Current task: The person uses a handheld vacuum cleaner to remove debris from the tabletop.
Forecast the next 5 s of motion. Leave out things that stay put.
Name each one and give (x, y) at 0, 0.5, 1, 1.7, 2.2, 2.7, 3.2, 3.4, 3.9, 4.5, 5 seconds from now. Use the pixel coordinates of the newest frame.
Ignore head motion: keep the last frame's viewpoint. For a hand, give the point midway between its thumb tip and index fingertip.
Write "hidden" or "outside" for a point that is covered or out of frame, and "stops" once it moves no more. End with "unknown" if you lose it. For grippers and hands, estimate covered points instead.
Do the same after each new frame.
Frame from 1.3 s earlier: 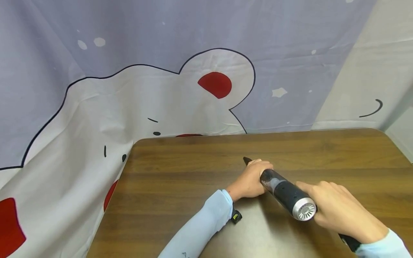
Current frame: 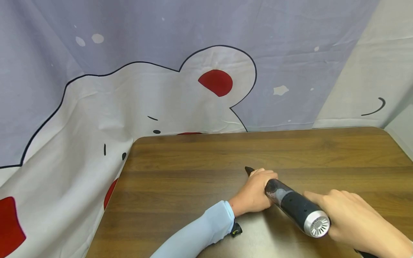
black handheld vacuum cleaner: (292, 203) (293, 210) (288, 214) (281, 216) (280, 211) (276, 207) (273, 206) (273, 206) (271, 204) (265, 190) (263, 170)
left hand: (270, 191) (269, 199) (265, 201) (257, 204) (257, 200) (253, 196) (251, 196) (251, 195) (249, 194) (243, 186) (238, 171)
right hand: (308, 216) (310, 225) (303, 230) (299, 230) (298, 223) (291, 218) (291, 214) (290, 213) (287, 212) (271, 198) (274, 171)

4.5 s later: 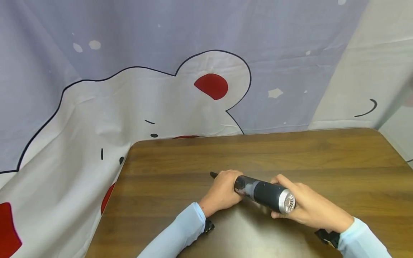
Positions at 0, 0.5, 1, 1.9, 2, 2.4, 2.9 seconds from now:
black handheld vacuum cleaner: (261, 191) (259, 172) (255, 165) (248, 150) (248, 149) (245, 145) (245, 143)
left hand: (240, 188) (235, 173) (233, 167) (228, 151) (228, 150) (227, 145) (225, 144)
right hand: (267, 199) (270, 173) (269, 166) (259, 147) (259, 146) (257, 142) (256, 140)

